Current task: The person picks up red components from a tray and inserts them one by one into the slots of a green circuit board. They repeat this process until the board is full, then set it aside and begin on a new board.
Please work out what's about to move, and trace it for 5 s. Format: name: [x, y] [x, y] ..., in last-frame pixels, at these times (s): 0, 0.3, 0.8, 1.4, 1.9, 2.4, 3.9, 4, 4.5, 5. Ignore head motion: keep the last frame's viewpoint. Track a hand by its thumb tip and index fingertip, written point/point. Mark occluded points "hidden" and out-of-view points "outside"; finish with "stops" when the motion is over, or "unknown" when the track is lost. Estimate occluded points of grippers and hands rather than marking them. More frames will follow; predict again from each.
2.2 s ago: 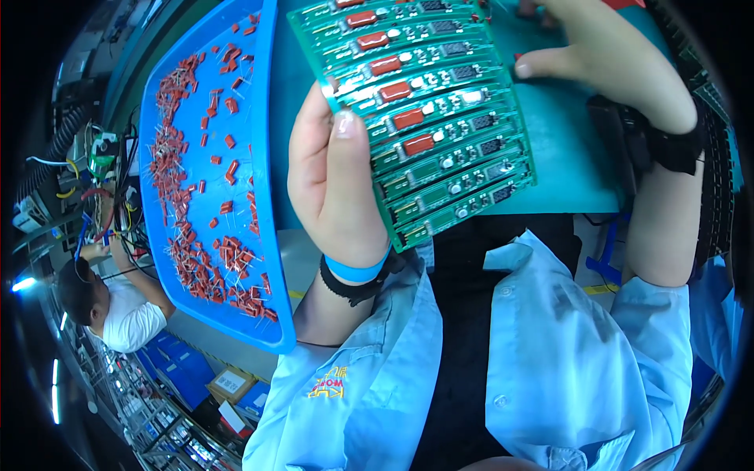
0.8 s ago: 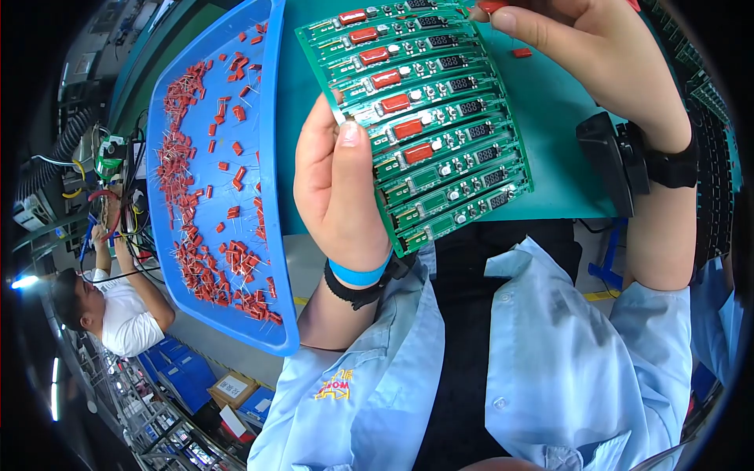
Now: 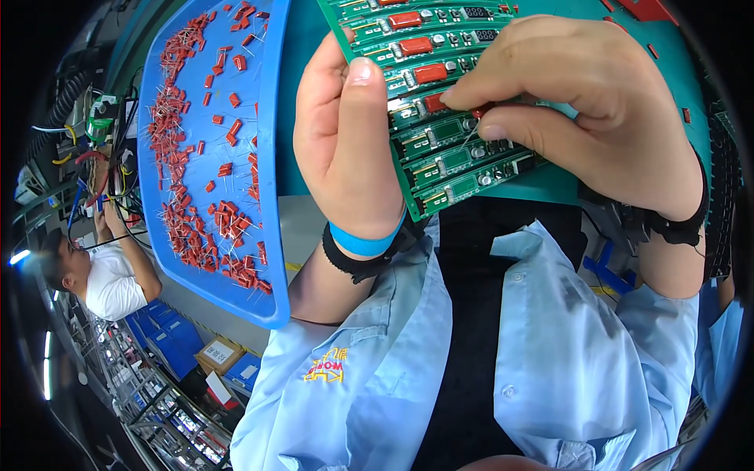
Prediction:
red film capacitor: [481, 113] [471, 113] [458, 113] hidden hidden [441, 132] stops
red film capacitor: hidden hidden hidden hidden hidden hidden outside outside [525, 10] outside
left hand: [360, 61]/[387, 11] [360, 60]/[384, 11] [352, 61]/[373, 19] [355, 62]/[380, 20] [359, 61]/[379, 18] [358, 66]/[371, 19] [362, 74]/[364, 23] stops
right hand: [498, 134]/[471, 103] [494, 133]/[474, 105] [484, 126]/[470, 103] [483, 146]/[466, 127] [479, 131]/[461, 97] [529, 101]/[521, 68] [571, 18]/[570, 8] [564, 15]/[562, 3] [553, 25]/[546, 14] [555, 8]/outside

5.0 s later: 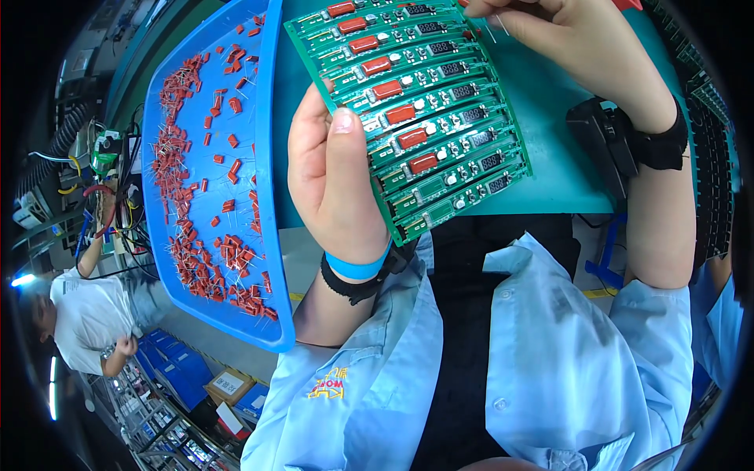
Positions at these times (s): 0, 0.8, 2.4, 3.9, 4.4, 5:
red film capacitor: [490, 12] [461, 103] hidden [431, 185] stops
right hand: [512, 26]/[492, 17] [486, 142]/[473, 115] [457, 206]/[450, 198] [471, 220]/[451, 198] outside [505, 11]/[500, 4]

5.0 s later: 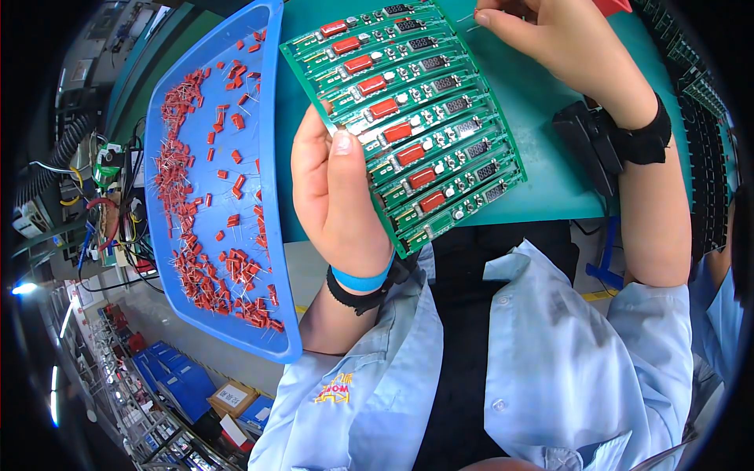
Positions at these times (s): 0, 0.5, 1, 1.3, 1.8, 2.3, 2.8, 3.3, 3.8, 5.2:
red film capacitor: [479, 12] [484, 10] [475, 24] [468, 36] [461, 193] [458, 211] [456, 221] [452, 220] [435, 228] [444, 221]
left hand: [341, 134]/[335, 86] [341, 133]/[336, 85] [338, 133]/[340, 83] [340, 129]/[340, 82] [336, 123]/[349, 80] [337, 123]/[355, 82] [339, 120]/[356, 78] [337, 122]/[350, 82] [337, 126]/[348, 83] [342, 122]/[352, 75]
right hand: [498, 24]/[493, 16] [494, 15]/[477, 2] [489, 27]/[469, 3] [483, 65]/[462, 31] [481, 174]/[459, 144] [461, 223]/[441, 198] [468, 240]/[453, 218] [469, 247]/[458, 223] [468, 248]/[462, 226] [463, 140]/[437, 112]

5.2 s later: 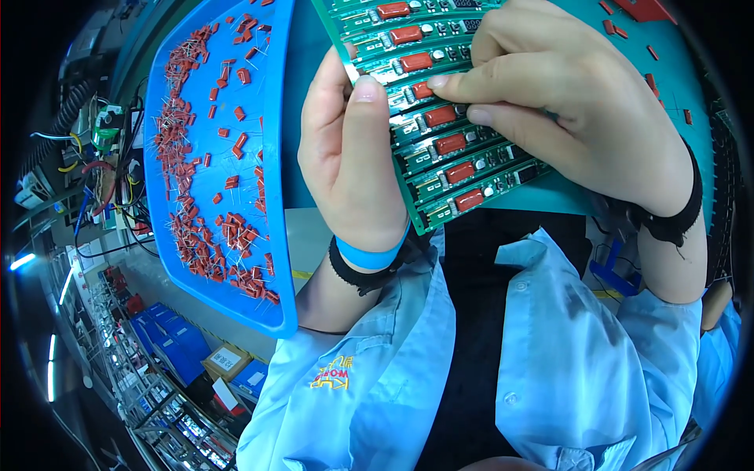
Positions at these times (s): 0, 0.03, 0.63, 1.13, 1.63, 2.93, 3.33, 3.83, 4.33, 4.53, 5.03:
red film capacitor: [450, 144] [449, 144] [452, 145] [453, 154] [452, 152] [454, 153] [454, 153] [453, 156] [449, 156] [443, 157] [446, 152]
red film capacitor: [423, 89] [422, 89] [427, 90] [433, 95] [430, 95] [435, 93] [434, 94] [433, 93] [506, 21] hidden hidden
left hand: [362, 76]/[377, 28] [362, 77]/[377, 28] [363, 83]/[374, 32] [363, 91]/[360, 34] [357, 91]/[373, 35] [370, 84]/[382, 35] [366, 85]/[375, 36] [365, 87]/[378, 36] [371, 98]/[361, 48] [368, 101]/[366, 49] [373, 96]/[369, 47]
right hand: [501, 112]/[475, 77] [503, 114]/[478, 80] [497, 106]/[472, 75] [536, 2]/outside [501, 97]/[492, 63] [473, 108]/[454, 78] [474, 105]/[459, 74] [480, 118]/[477, 82] [512, 27]/outside unknown

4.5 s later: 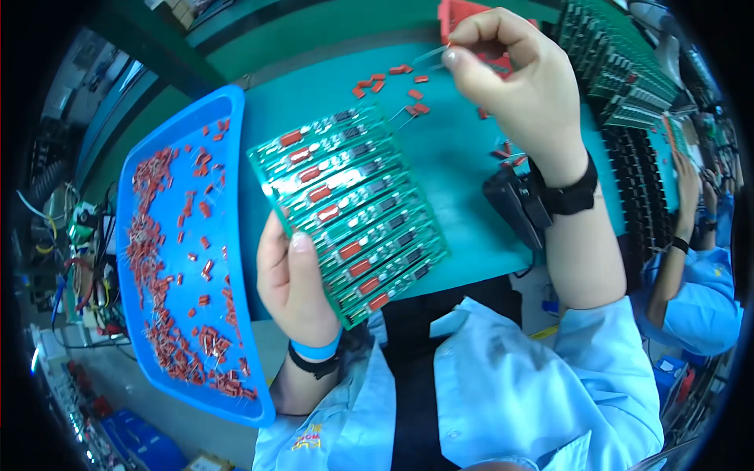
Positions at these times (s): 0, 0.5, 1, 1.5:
right hand: [469, 67]/[475, 52] [484, 31]/[476, 15] [427, 106]/[423, 81] [427, 101]/[424, 93]

